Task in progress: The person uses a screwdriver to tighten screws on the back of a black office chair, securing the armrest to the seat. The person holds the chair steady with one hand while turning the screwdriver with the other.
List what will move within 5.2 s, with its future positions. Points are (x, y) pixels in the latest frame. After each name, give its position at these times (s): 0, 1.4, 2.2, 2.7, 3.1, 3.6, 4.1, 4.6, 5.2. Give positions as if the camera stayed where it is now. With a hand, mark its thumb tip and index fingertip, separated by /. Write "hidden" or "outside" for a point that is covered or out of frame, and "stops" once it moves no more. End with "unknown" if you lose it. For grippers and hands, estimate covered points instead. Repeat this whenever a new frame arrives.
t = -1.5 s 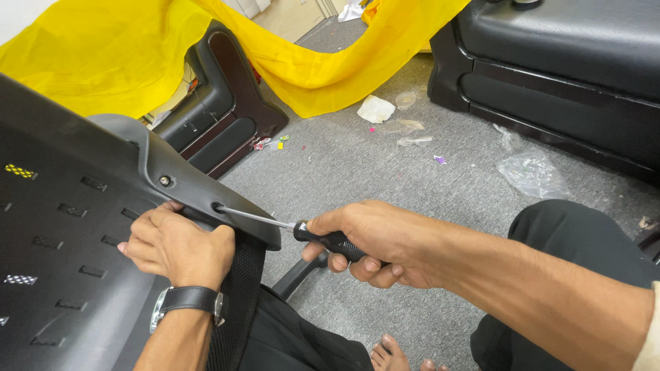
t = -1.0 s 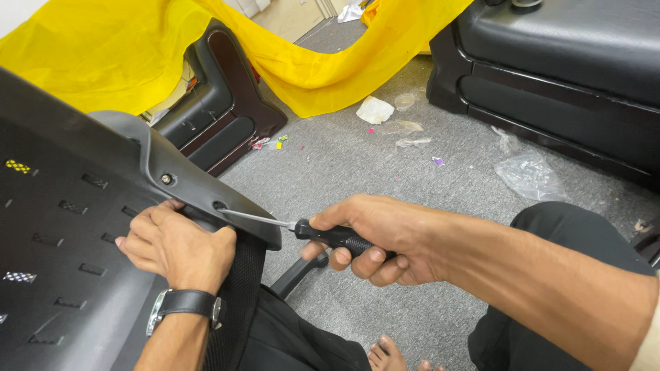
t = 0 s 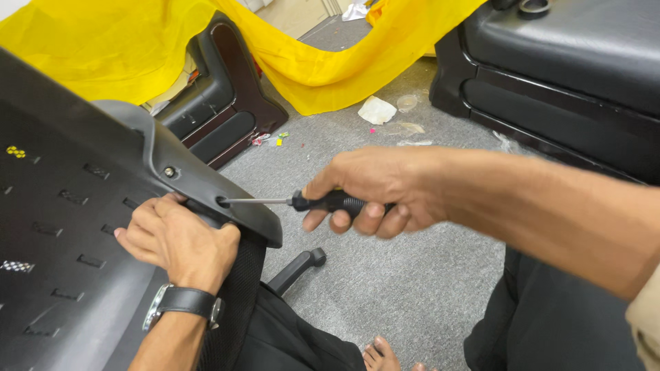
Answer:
black-handled screwdriver: (304, 201) (283, 176) (303, 194) (299, 197) (293, 194) (295, 197) (288, 186) (269, 182) (278, 180)
right hand: (310, 196)/(316, 228) (290, 171)/(314, 187) (311, 184)/(328, 216) (309, 188)/(321, 222) (300, 186)/(318, 215) (297, 194)/(319, 221) (299, 185)/(326, 188) (293, 191)/(323, 183) (277, 172)/(308, 185)

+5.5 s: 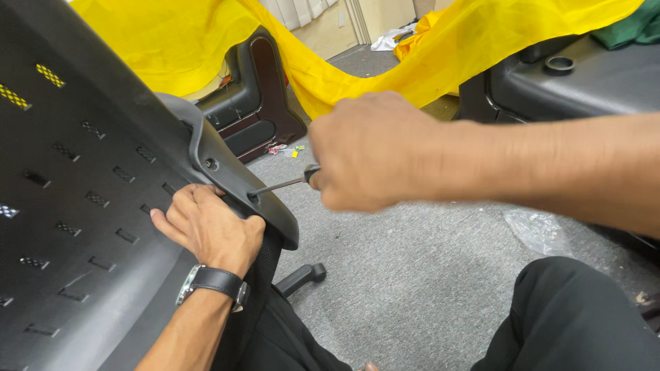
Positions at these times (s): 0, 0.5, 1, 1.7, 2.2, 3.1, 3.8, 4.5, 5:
black-handled screwdriver: (311, 176) (328, 186) (350, 210) (335, 215) (335, 214) (341, 222) (348, 217) (346, 210) (330, 230)
left hand: (252, 219)/(217, 193) (251, 219)/(222, 198) (248, 215)/(227, 203) (246, 218)/(227, 199) stops
right hand: (325, 182)/(348, 174) (342, 201)/(355, 184) (347, 221)/(368, 221) (333, 215)/(349, 241) (332, 214)/(345, 240) (339, 235)/(360, 232) (355, 237)/(360, 219) (356, 229)/(355, 207) (337, 232)/(330, 232)

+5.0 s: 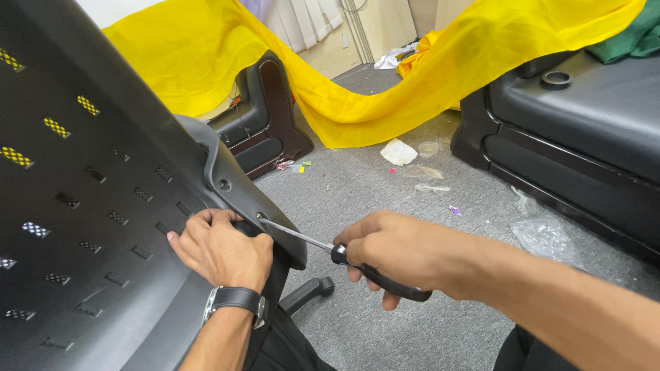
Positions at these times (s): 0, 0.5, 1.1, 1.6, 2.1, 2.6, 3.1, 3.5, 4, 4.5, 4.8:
black-handled screwdriver: (339, 254) (339, 237) (349, 248) (354, 245) (351, 259) (352, 255) (355, 255) (352, 256) (351, 251) (347, 255) (353, 263)
right hand: (346, 255)/(339, 254) (358, 243)/(379, 259) (365, 249)/(371, 264) (373, 265)/(374, 241) (354, 265)/(360, 283) (360, 273)/(366, 261) (363, 273)/(370, 263) (361, 275)/(367, 266) (360, 266)/(371, 261) (362, 269)/(369, 271) (369, 283)/(372, 264)

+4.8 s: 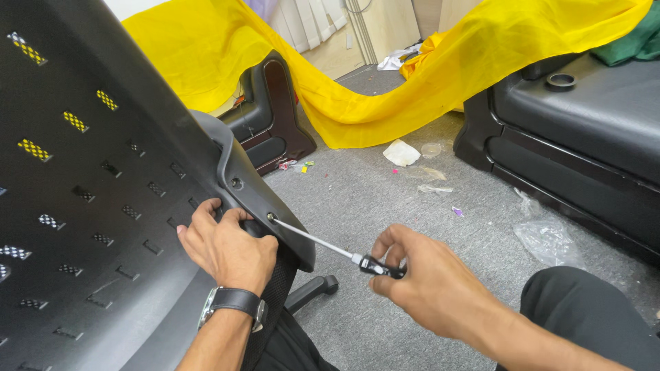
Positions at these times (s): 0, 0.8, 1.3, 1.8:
black-handled screwdriver: (360, 261) (363, 261) (365, 205) (354, 170)
right hand: (376, 282)/(378, 262) (360, 275)/(371, 268) (369, 218)/(366, 197) (361, 180)/(352, 163)

